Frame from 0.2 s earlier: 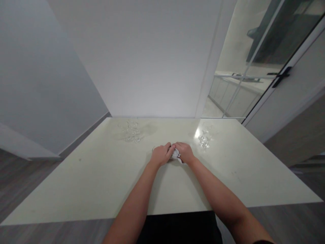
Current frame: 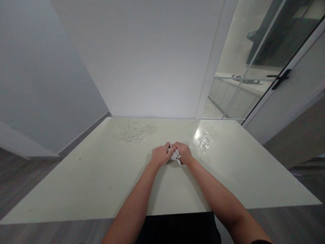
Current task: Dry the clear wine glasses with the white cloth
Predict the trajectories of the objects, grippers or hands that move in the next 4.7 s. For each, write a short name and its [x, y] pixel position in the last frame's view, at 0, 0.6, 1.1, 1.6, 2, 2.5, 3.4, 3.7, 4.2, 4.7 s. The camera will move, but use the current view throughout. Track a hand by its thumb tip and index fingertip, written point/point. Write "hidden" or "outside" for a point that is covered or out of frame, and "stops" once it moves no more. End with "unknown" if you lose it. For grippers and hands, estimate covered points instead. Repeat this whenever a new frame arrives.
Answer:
white cloth: [176, 156] [176, 155] [177, 157] [179, 157] [177, 155] [178, 153] [172, 161] [174, 158] [177, 153] [180, 148]
clear wine glass: [170, 149] [170, 149] [169, 150] [169, 147] [169, 149] [163, 141] [167, 142] [170, 143] [173, 144] [168, 144]
left hand: [175, 148]/[170, 149] [175, 146]/[171, 149] [175, 147]/[170, 148] [177, 148]/[172, 146] [175, 146]/[171, 151] [167, 141]/[162, 139] [170, 140]/[168, 138] [171, 141]/[173, 138] [171, 143]/[175, 138] [158, 136]/[166, 138]
right hand: [173, 150]/[171, 149] [173, 150]/[173, 150] [171, 150]/[171, 150] [172, 148]/[174, 151] [172, 152]/[173, 150] [175, 147]/[179, 143] [171, 153]/[171, 152] unknown

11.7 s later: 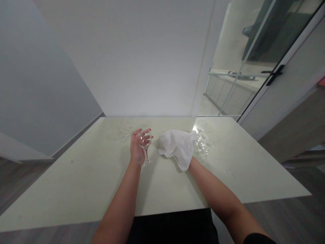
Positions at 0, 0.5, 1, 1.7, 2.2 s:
clear wine glass: [144, 143] [168, 147] [170, 146] [166, 148] [166, 148]
left hand: [139, 134]/[141, 132] [171, 148]/[171, 138] [172, 150]/[170, 139] [169, 149]/[166, 136] [166, 146]/[167, 137]

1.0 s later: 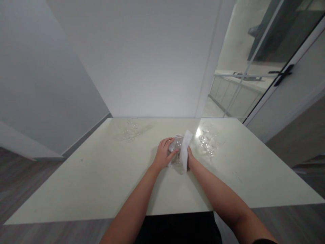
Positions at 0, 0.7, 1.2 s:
left hand: [176, 151]/[175, 140] [174, 149]/[171, 137] [171, 147]/[171, 138]

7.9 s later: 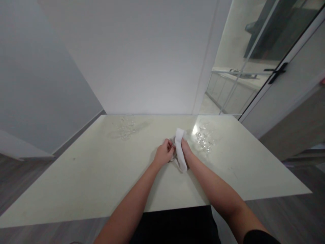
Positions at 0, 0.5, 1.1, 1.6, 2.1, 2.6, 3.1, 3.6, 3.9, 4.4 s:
white cloth: [179, 148] [176, 148] [177, 146] [177, 153] [177, 148] [170, 149] [174, 147] [168, 149] [175, 144] [174, 142]
clear wine glass: [173, 146] [169, 148] [170, 141] [167, 146] [165, 142] [162, 144] [164, 143] [163, 141] [165, 144] [166, 141]
left hand: [175, 148]/[172, 147] [172, 148]/[169, 146] [167, 140]/[166, 145] [173, 151]/[165, 146] [170, 146]/[163, 137] [166, 148]/[163, 138] [165, 147]/[163, 136] [164, 147]/[163, 137] [168, 148]/[166, 139] [172, 147]/[165, 138]
right hand: [178, 136]/[176, 141] [173, 138]/[172, 140] [175, 138]/[173, 140] [170, 145]/[169, 143] [173, 140]/[172, 134] [167, 147]/[167, 135] [180, 135]/[171, 132] [174, 138]/[174, 140] [183, 132]/[181, 132] [175, 137]/[180, 135]

